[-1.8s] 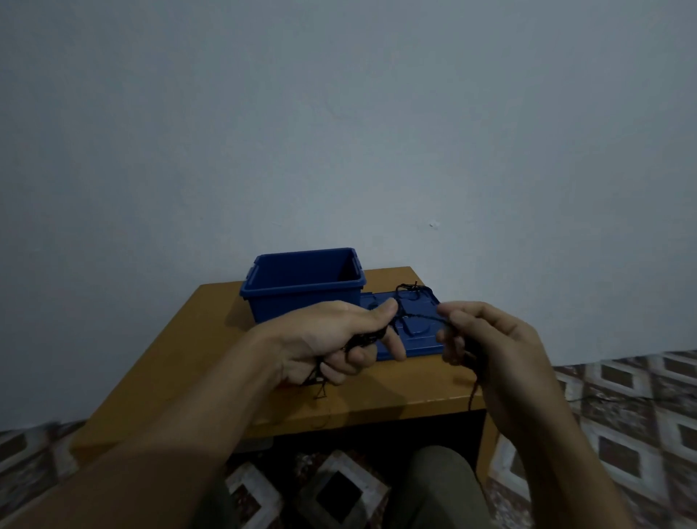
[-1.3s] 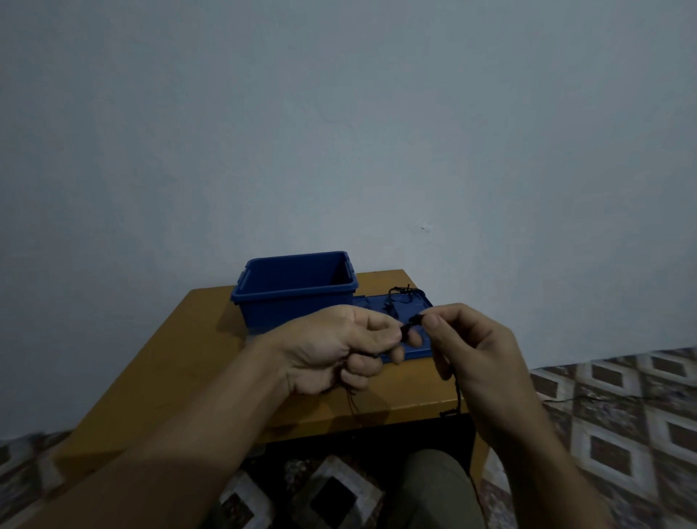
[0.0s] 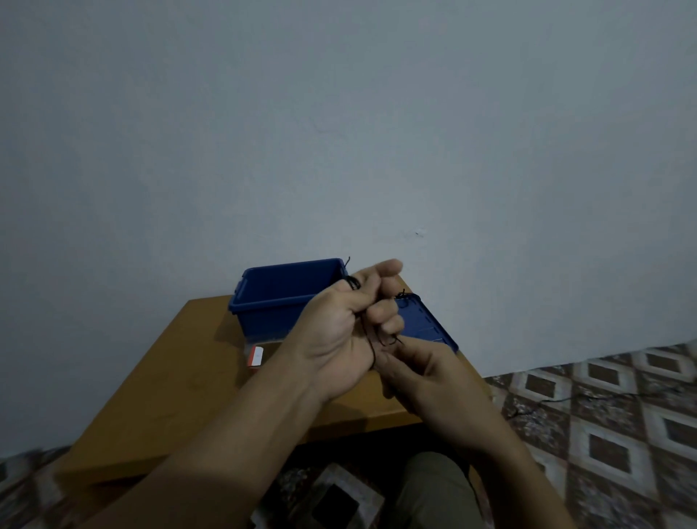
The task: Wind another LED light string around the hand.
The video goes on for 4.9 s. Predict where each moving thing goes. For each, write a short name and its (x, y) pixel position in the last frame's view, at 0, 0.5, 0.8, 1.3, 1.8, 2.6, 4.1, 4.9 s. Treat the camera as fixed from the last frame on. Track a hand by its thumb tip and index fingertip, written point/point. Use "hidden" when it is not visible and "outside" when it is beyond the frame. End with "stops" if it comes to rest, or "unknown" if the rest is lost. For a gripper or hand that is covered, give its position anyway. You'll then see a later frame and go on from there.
black LED light string: (362, 316) (362, 308) (358, 305) (369, 364) (377, 355) (381, 321) (383, 345) (389, 342)
left hand: (382, 276)/(405, 269) (366, 290)/(387, 271) (356, 286)/(376, 272) (382, 339)/(397, 365) (405, 310)/(370, 374) (396, 285)/(434, 283) (401, 285)/(371, 363) (400, 277)/(466, 335)
right hand: (376, 350)/(389, 386) (379, 351)/(372, 372) (373, 359)/(378, 387) (405, 358)/(400, 369) (412, 332)/(399, 339) (379, 359)/(375, 377) (415, 330)/(403, 342) (392, 352)/(381, 336)

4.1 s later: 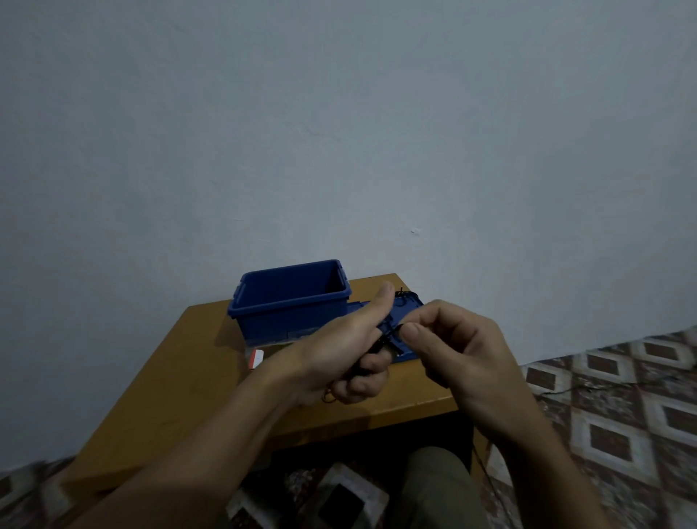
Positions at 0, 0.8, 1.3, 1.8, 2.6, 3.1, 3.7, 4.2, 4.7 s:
black LED light string: (379, 342) (384, 339) (377, 307) (372, 296) (364, 322) (374, 358) (387, 338) (380, 306) (360, 302)
left hand: (394, 283)/(367, 360) (392, 276)/(458, 329) (389, 286)/(418, 262) (328, 228)/(366, 253) (353, 253)/(389, 297) (398, 280)/(395, 382) (393, 265)/(461, 332) (399, 268)/(431, 265) (374, 277)/(398, 268)
right hand: (409, 327)/(398, 339) (388, 349)/(376, 334) (383, 347)/(371, 338) (379, 350)/(377, 373) (405, 337)/(415, 358) (409, 323)/(399, 330) (399, 333)/(384, 327) (380, 350)/(373, 360) (373, 354)/(379, 377)

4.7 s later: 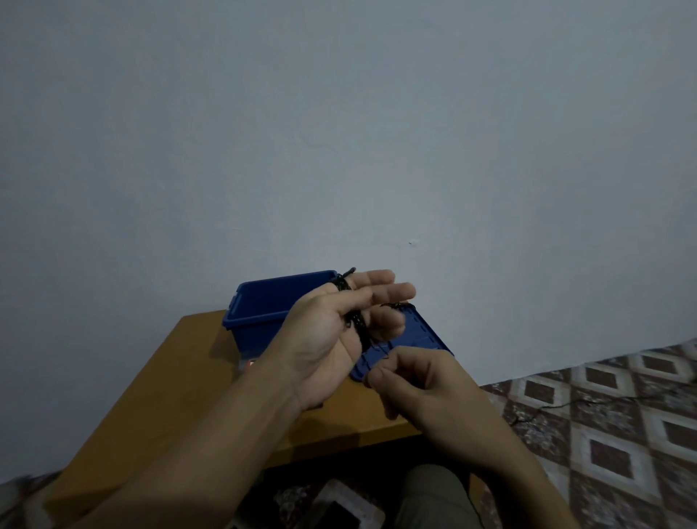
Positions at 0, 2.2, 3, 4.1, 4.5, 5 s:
black LED light string: (356, 316) (381, 339) (356, 324) (375, 371) (384, 362) (387, 345)
left hand: (371, 291)/(394, 282) (415, 310)/(434, 316) (369, 288)/(385, 283) (400, 295)/(401, 403) (408, 304)/(356, 381) (391, 268)/(431, 354)
right hand: (369, 370)/(375, 394) (380, 367)/(369, 381) (373, 376)/(378, 391) (420, 342)/(424, 363) (404, 335)/(406, 361) (405, 333)/(392, 330)

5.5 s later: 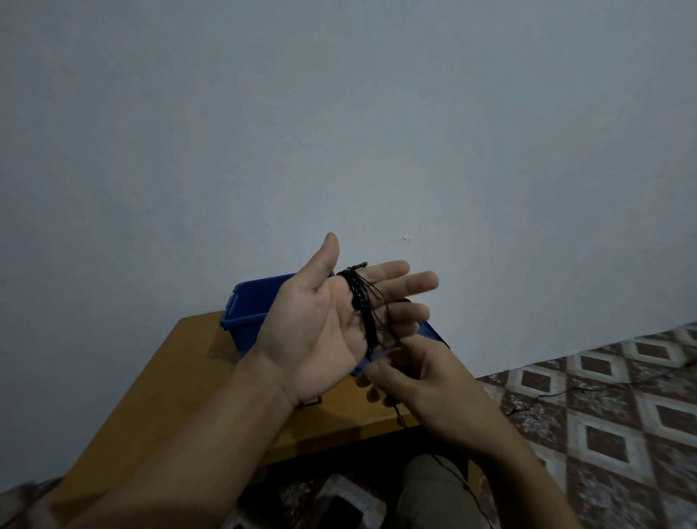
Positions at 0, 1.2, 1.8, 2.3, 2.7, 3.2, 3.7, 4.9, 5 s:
black LED light string: (364, 305) (363, 352) (356, 388) (357, 362) (347, 372) (360, 362) (366, 325) (351, 310) (351, 312)
left hand: (338, 235)/(414, 269) (364, 294)/(383, 319) (399, 384)/(388, 403) (396, 355)/(379, 379) (387, 354)/(366, 391) (393, 312)/(436, 384) (379, 282)/(424, 285) (341, 252)/(380, 281) (343, 253)/(378, 284)
right hand: (369, 361)/(363, 362) (378, 353)/(383, 377) (389, 338)/(390, 367) (405, 343)/(401, 338) (391, 331)/(381, 334) (378, 343)/(374, 359) (369, 361)/(368, 383) (392, 342)/(430, 376) (398, 336)/(430, 371)

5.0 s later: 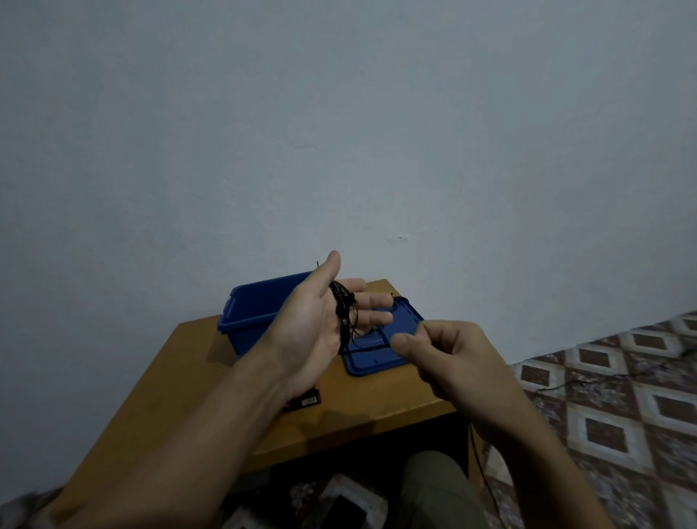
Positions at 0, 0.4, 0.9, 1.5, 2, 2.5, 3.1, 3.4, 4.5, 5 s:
black LED light string: (345, 312) (354, 337) (367, 351) (368, 351) (363, 322) (359, 298) (349, 308) (353, 327) (364, 348) (369, 317)
left hand: (335, 253)/(372, 283) (357, 266)/(395, 340) (386, 280)/(391, 396) (393, 290)/(431, 351) (375, 275)/(420, 288) (319, 232)/(369, 258) (327, 244)/(368, 272) (342, 261)/(391, 322) (387, 294)/(394, 367) (350, 248)/(421, 294)
right hand: (391, 334)/(424, 367) (400, 328)/(400, 351) (406, 315)/(396, 334) (386, 330)/(372, 345) (374, 351)/(367, 367) (368, 356)/(374, 380) (396, 331)/(425, 363) (392, 330)/(394, 355) (390, 326)/(385, 348) (374, 352)/(363, 335)

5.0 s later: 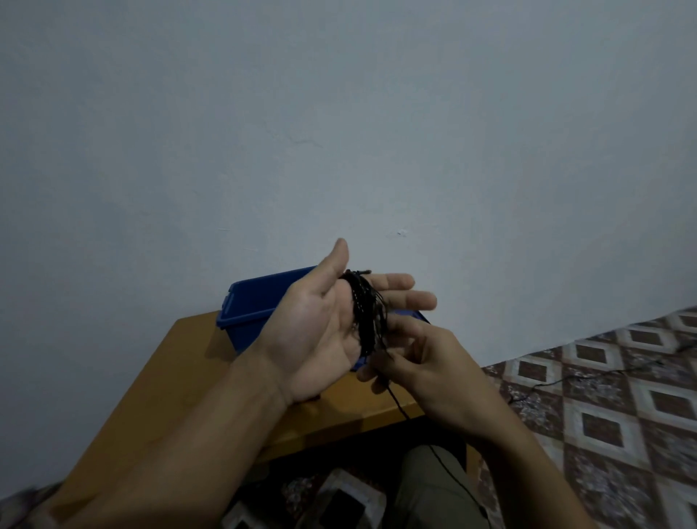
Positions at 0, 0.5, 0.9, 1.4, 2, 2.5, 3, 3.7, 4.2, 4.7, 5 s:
black LED light string: (368, 312) (351, 290) (353, 295) (359, 314) (362, 354) (368, 349) (363, 341) (367, 299) (362, 298) (363, 320) (362, 337)
left hand: (350, 243)/(420, 289) (310, 228)/(357, 247) (326, 231)/(353, 255) (340, 253)/(380, 284) (381, 279)/(393, 378) (393, 301)/(387, 375) (385, 291)/(417, 346) (320, 231)/(416, 263) (313, 233)/(353, 254) (346, 251)/(367, 282) (359, 261)/(400, 332)
right hand: (373, 347)/(362, 329) (369, 345)/(369, 375) (379, 334)/(401, 362) (401, 317)/(398, 340) (400, 321)/(389, 337) (402, 315)/(388, 330) (390, 320)/(380, 334) (372, 351)/(365, 368) (370, 351)/(387, 376) (390, 338)/(413, 361) (393, 348)/(392, 360)

